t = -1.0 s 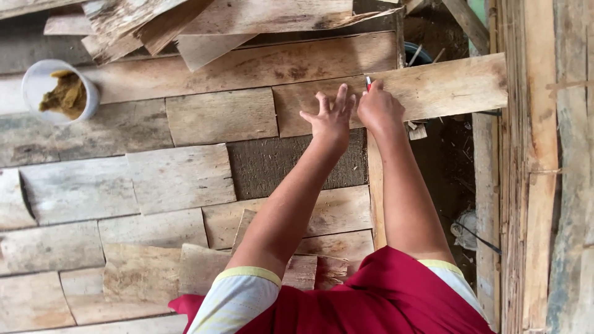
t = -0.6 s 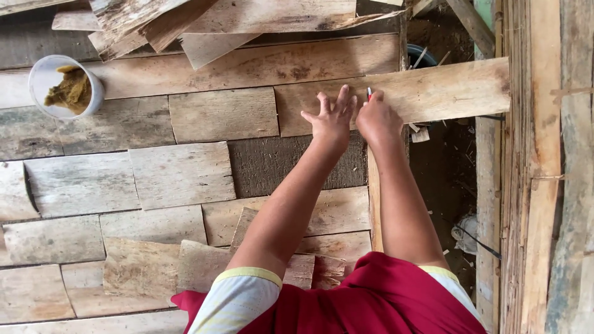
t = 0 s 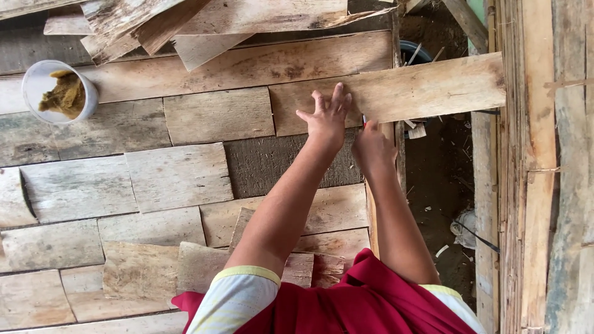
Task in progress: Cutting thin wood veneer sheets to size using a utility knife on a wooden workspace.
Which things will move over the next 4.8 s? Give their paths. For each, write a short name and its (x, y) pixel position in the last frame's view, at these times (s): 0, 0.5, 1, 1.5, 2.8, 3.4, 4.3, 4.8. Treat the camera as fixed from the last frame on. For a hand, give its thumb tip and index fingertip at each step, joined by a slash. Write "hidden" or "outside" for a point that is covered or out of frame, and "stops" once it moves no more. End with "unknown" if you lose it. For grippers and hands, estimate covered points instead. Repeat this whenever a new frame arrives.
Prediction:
red utility knife: (364, 123) (368, 139) (365, 90) (366, 102) (365, 83) hidden hidden (409, 152)
right hand: (363, 133)/(369, 133) (361, 141)/(369, 143) (361, 100)/(368, 98) (367, 111)/(371, 111) (361, 94)/(366, 87) (352, 100)/(367, 102) (367, 138)/(371, 124) (415, 127)/(427, 135)

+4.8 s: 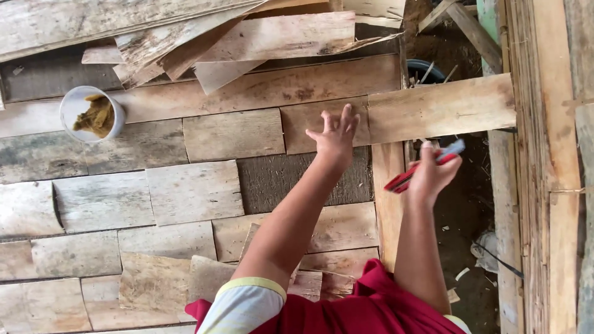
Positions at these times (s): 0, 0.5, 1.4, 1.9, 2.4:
red utility knife: (422, 167) (430, 151) (448, 172) (420, 186) (388, 207)
light wood veneer strip: (442, 109) (457, 97) (476, 135) (426, 142) (392, 157)
left hand: (333, 150)/(354, 119) (333, 149)/(352, 118) (330, 148)/(351, 121) (332, 146)/(353, 118) (329, 167)/(315, 141)
right hand: (428, 142)/(441, 150) (432, 128)/(445, 131) (466, 153)/(472, 158) (425, 164)/(434, 166) (392, 182)/(399, 181)

